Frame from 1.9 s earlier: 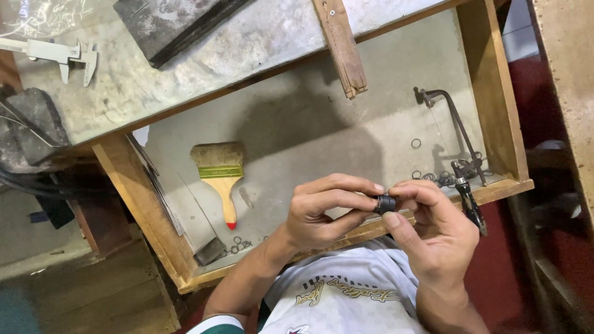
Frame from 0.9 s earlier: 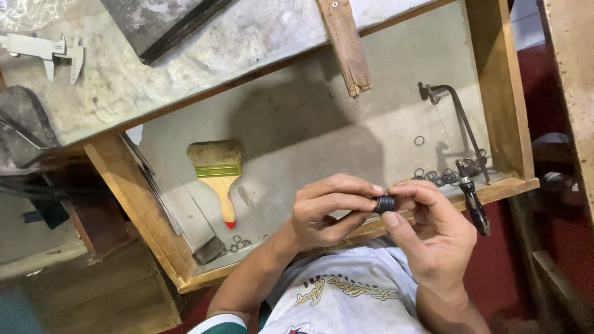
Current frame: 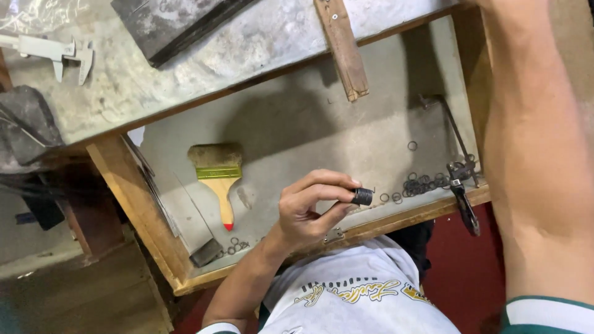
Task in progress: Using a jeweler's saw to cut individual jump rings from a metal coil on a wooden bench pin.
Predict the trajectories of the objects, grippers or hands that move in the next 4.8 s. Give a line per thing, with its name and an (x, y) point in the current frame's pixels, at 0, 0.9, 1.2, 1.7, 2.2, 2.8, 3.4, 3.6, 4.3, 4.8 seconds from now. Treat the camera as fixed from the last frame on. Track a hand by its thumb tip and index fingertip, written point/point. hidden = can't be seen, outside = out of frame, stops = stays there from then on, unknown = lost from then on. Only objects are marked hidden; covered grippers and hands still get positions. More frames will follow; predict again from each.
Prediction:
dark metal wire coil: (362, 197) (376, 201) (381, 198) (386, 202) (387, 204) (386, 206) (385, 207) (380, 203) (349, 236) (368, 234)
long thin metal file: hidden (502, 249) (489, 262) (457, 276) (454, 278) (456, 278) (456, 277) (461, 274) (190, 216) (185, 240)
thin straight wire: (195, 204) (195, 204) (195, 204) (195, 204) (195, 204) (195, 204) (195, 204) (195, 204) (195, 204) (189, 228)
left hand: (356, 201)/(354, 198) (366, 207)/(366, 200) (371, 206)/(371, 199) (378, 211)/(376, 203) (378, 214)/(377, 206) (376, 215)/(375, 208) (374, 216)/(373, 210) (371, 210)/(370, 206) (339, 246)/(336, 237) (359, 244)/(355, 235)
right hand: (478, 8)/(481, 14) (445, 245)/(443, 242) (423, 236)/(443, 240) (401, 227)/(414, 224) (397, 226)/(405, 226) (397, 228)/(405, 227) (397, 229)/(401, 227) (388, 222)/(393, 219) (209, 213)/(220, 220) (192, 203)/(194, 209)

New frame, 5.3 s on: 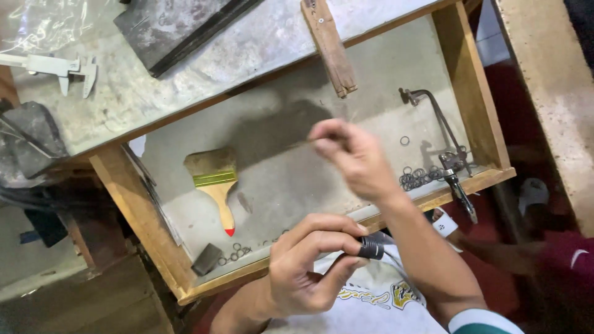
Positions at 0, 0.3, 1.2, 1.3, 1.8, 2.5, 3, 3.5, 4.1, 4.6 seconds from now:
dark metal wire coil: (371, 249) (372, 198) (371, 174) (375, 174) (386, 198) (382, 212) (381, 198) (380, 190) (370, 184) (369, 176)
long thin metal file: (381, 190) (582, 134) (591, 160) (561, 157) (441, 192) (423, 210) (421, 174) (419, 161) (405, 161) (412, 145)
thin straight wire: (283, 148) (591, 124) hidden hidden hidden hidden hidden hidden hidden hidden
dark metal jump ring: hidden hidden hidden hidden hidden hidden hidden hidden (329, 177) (293, 166)
left hand: (359, 257)/(358, 247) (363, 206)/(362, 200) (366, 182)/(362, 177) (368, 182)/(366, 177) (372, 200)/(375, 194) (368, 209)/(371, 206) (366, 194)/(369, 194) (367, 190)/(370, 186) (329, 181)/(326, 178) (293, 168)/(292, 166)
right hand: (317, 142)/(312, 138) (540, 143)/(538, 140) (574, 162)/(548, 160) (522, 164)/(492, 173) (382, 215)/(394, 186) (374, 230)/(392, 203) (377, 212)/(393, 191) (376, 206)/(390, 185) (370, 194)/(382, 179) (371, 183)/(385, 163)

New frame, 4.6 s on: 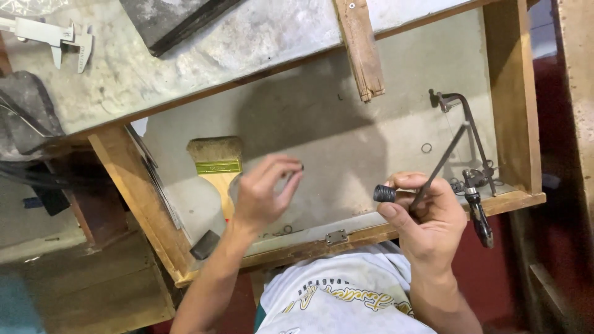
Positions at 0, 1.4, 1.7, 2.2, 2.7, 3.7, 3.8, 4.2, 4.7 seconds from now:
dark metal wire coil: (384, 194) (363, 156) (370, 156) (372, 142) (367, 115) (368, 114) (368, 114) (368, 111) (366, 109)
jeweler's saw: (473, 158) (473, 158) (470, 158) (497, 125) (482, 85) (481, 111) (481, 113) (481, 121) (433, 127)
dark metal jump ring: (302, 167) (278, 36) stops
left hand: (302, 172)/(301, 170) (357, 158)/(359, 154) (361, 157)/(366, 153) (366, 145)/(369, 139) (358, 115)/(360, 109) (359, 114)/(362, 112) (360, 114)/(362, 111) (359, 108)/(360, 103) (359, 105)/(360, 100)
right hand: (385, 203)/(404, 181) outside (470, 200)/(497, 202) (422, 179)/(433, 166) (367, 123)/(380, 111) (365, 117)/(378, 110) (364, 118)/(377, 110) (365, 113)/(377, 107) (396, 152)/(411, 119)

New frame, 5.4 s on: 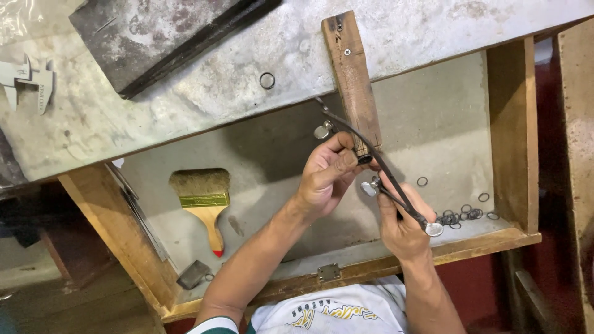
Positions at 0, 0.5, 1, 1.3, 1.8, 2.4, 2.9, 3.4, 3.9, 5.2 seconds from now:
jeweler's saw: (381, 167) (390, 167) (373, 171) (374, 172) (374, 173) (376, 173) (377, 171) (379, 174) (379, 180) (377, 168)
right hand: (385, 190)/(380, 171) (373, 211)/(370, 186) (371, 214)/(376, 194) (372, 220)/(381, 196) (371, 225)/(381, 197) (374, 226)/(380, 198) (371, 223)/(379, 194) (374, 226)/(381, 198) (375, 233)/(380, 205) (371, 215)/(376, 188)

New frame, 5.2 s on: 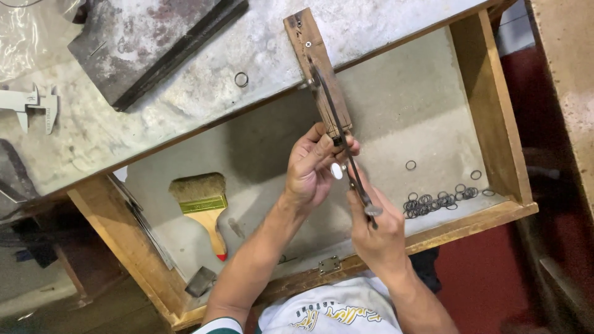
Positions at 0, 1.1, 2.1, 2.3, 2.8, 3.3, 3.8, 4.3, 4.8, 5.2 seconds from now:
dark metal wire coil: (338, 140) (339, 141) (337, 140) (337, 140) (337, 140) (337, 140) (349, 160) (382, 183) (385, 197) (386, 228)
jeweler's saw: (345, 145) (348, 145) (349, 214) (333, 227) (434, 215) (479, 150) (436, 139) (478, 156) (485, 167) (508, 196)
dark metal jump ring: (241, 79) (241, 79) (241, 79) (241, 79) (241, 79) (241, 79) (241, 79) (241, 79) (286, 138) (378, 225)
small cut metal ring piece: hidden hidden hidden (348, 211) (362, 193) hidden hidden hidden hidden hidden
left hand: (331, 140)/(332, 133) (332, 140)/(335, 134) (338, 203)/(347, 203) (344, 214)/(344, 211) (361, 199)/(358, 193) (355, 160)/(314, 146) (357, 167)/(344, 150) (282, 124)/(255, 96) (285, 148)/(281, 143) (377, 239)/(374, 229)
right hand: (351, 194)/(353, 169) (350, 196)/(353, 167) (357, 246)/(365, 229) (363, 243)/(364, 230) (387, 249)/(402, 226) (386, 185)/(388, 185) (375, 184)/(373, 161) (383, 194)/(389, 178) (386, 210)/(394, 191) (389, 236)/(399, 216)

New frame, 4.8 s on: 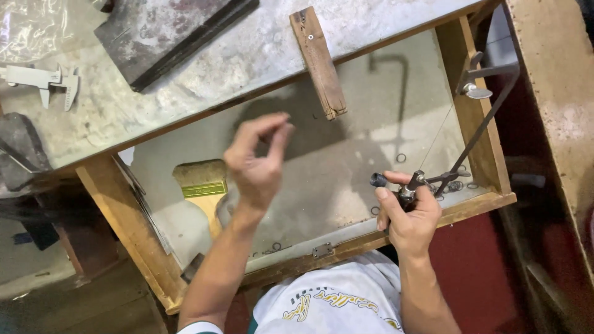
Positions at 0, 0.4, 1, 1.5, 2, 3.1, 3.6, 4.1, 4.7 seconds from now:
dark metal wire coil: (379, 180) (379, 201) (374, 212) (373, 216) (371, 218) (361, 215) (350, 208) (342, 219) (350, 239)
jeweler's saw: (464, 135) (480, 146) (472, 155) (467, 161) (462, 161) (446, 168) (444, 175) stops
dark metal jump ring: (290, 122) (371, 199) hidden hidden hidden hidden hidden hidden hidden
left hand: (288, 127)/(286, 121) (370, 209)/(368, 199) (368, 219)/(365, 210) (367, 223)/(363, 217) (365, 223)/(362, 219) (348, 220)/(351, 215) (340, 215)/(341, 210) (337, 228)/(336, 222) (338, 237)/(338, 240)
right hand: (380, 192)/(387, 174) (381, 209)/(391, 192) (380, 219)/(387, 203) (376, 224)/(384, 209) (376, 226)/(383, 211) (436, 208)/(457, 208) unknown

